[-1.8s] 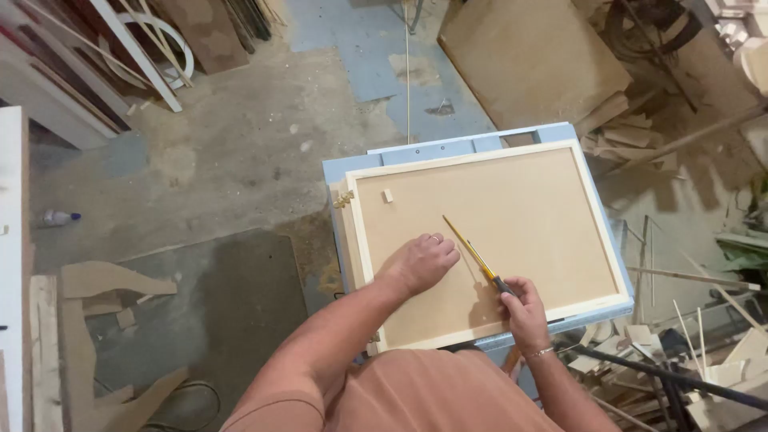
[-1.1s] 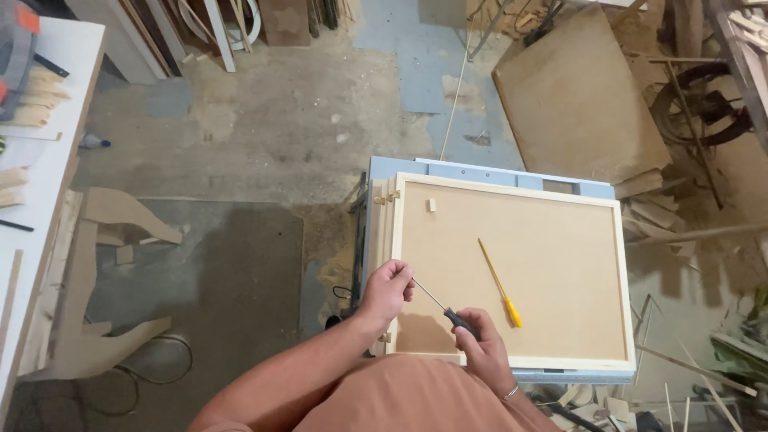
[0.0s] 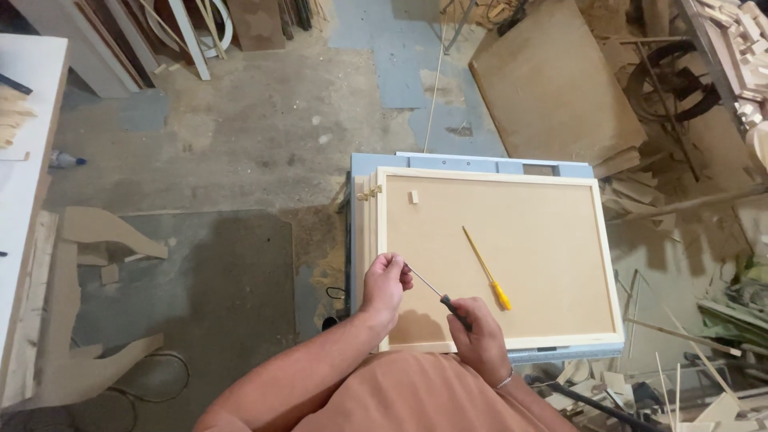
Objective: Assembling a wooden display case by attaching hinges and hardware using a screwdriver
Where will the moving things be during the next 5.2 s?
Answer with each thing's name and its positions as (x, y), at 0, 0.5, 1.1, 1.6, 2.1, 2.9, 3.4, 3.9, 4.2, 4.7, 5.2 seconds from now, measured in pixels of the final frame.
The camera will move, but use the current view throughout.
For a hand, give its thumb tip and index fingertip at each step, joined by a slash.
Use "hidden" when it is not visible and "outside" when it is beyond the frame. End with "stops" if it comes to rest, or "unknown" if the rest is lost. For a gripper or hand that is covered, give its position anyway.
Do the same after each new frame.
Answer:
black-handled screwdriver: (440, 296) (446, 293) (450, 273) (443, 247) (445, 203) (409, 176) (403, 176) (387, 172) (378, 175) (377, 154) (396, 156)
tiny screw: hidden hidden (411, 240) (403, 221) (410, 176) hidden hidden hidden hidden hidden hidden
left hand: (399, 258)/(402, 264) (403, 253)/(406, 259) (406, 236)/(416, 239) (393, 223)/(394, 215) (384, 200)/(372, 190) (377, 183)/(373, 196) (378, 184)/(376, 194) (378, 183)/(376, 195) (377, 184)/(373, 195) (379, 179)/(387, 169) (393, 176)/(390, 182)
right hand: (453, 317)/(452, 304) (457, 311)/(455, 299) (466, 289)/(467, 280) (460, 261)/(461, 250) (463, 220)/(468, 209) (417, 168)/(423, 165) (409, 168)/(415, 163) (389, 174)/(391, 159) (375, 162)/(394, 155) (368, 161)/(390, 153) (381, 160)/(409, 158)

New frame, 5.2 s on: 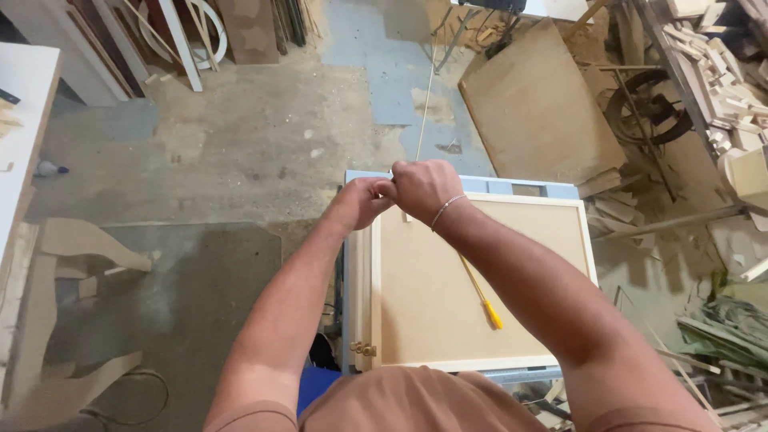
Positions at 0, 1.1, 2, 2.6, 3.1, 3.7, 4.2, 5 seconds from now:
black-handled screwdriver: (394, 179) (388, 180) (385, 193) stops
left hand: (391, 198)/(387, 203) (391, 199)/(390, 200) (383, 234)/(361, 228) (383, 239)/(368, 220) (384, 240)/(368, 222) stops
right hand: (379, 183)/(406, 180) (388, 187)/(400, 179) (377, 185)/(401, 179) (382, 192)/(389, 178) (372, 187)/(395, 177) (381, 192)/(398, 178) (385, 187)/(404, 179) (383, 189)/(397, 179)

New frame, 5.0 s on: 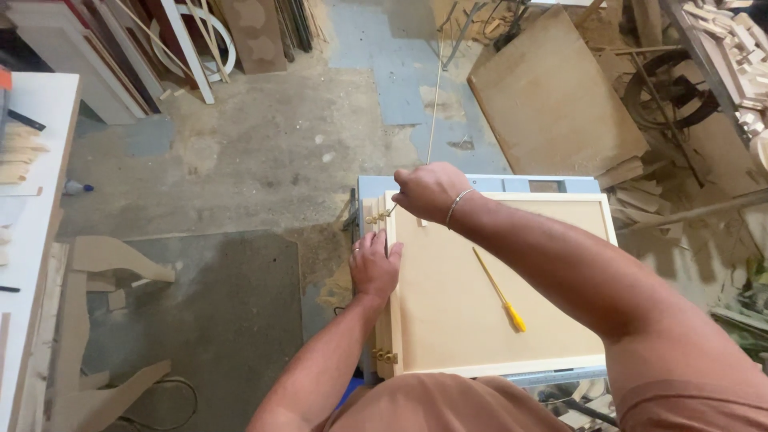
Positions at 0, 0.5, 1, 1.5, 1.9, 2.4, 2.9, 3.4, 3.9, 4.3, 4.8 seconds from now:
black-handled screwdriver: (397, 200) (411, 203) (479, 308) (481, 313) (479, 314) (481, 314) (482, 318) (537, 318) stops
left hand: (402, 247)/(385, 231) (402, 244)/(383, 230) (378, 200)/(383, 211) (375, 206)/(379, 212) (385, 217)/(378, 215) (397, 246)/(379, 243) (409, 321)/(390, 332) (414, 346)/(395, 360) (419, 362)/(398, 366) (381, 349)/(381, 358) (380, 350)/(382, 351)
right hand: (396, 196)/(409, 185) (412, 199)/(424, 193) (486, 323)/(490, 308) (485, 324)/(489, 316) (486, 325)/(490, 318) (486, 325)/(492, 319) (486, 330)/(493, 323) (543, 332)/(547, 321) stops

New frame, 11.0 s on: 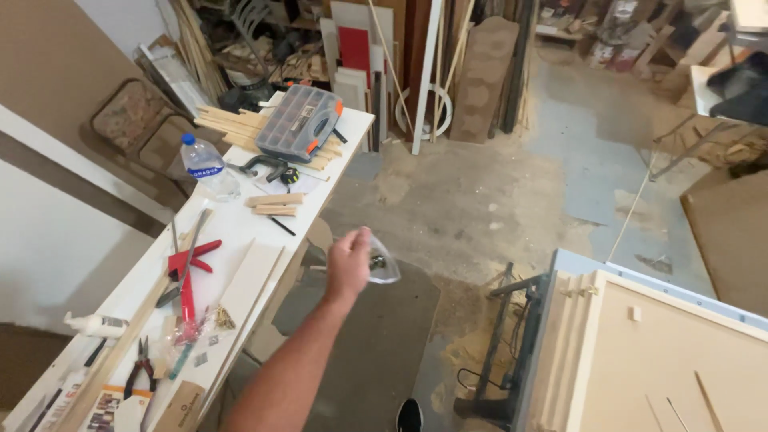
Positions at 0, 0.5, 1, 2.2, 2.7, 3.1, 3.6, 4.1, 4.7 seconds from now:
clear plastic bag of brass hardware: (379, 260) outside outside outside outside outside outside stops
small brass latch piece: hidden hidden hidden hidden hidden hidden outside outside (574, 416)
left hand: (366, 232)/(371, 239) (685, 399)/(672, 423) outside outside/(665, 417) outside outside outside outside (570, 420)/(569, 420)

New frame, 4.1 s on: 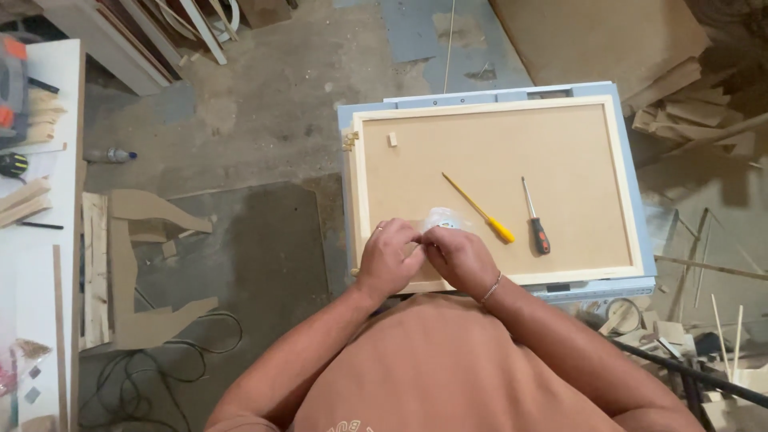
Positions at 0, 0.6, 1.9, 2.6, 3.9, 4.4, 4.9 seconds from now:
small brass latch piece: (407, 240) (364, 247) (363, 261) (362, 262) stops
left hand: (421, 248)/(420, 244) (363, 252)/(365, 251) (358, 264)/(359, 267) (356, 258)/(358, 261) (357, 260)/(359, 264) (354, 251)/(356, 258) (352, 253)/(354, 260)
right hand: (426, 249)/(422, 246) (367, 252)/(367, 246) (381, 271)/(372, 266) (378, 272)/(368, 264) stops

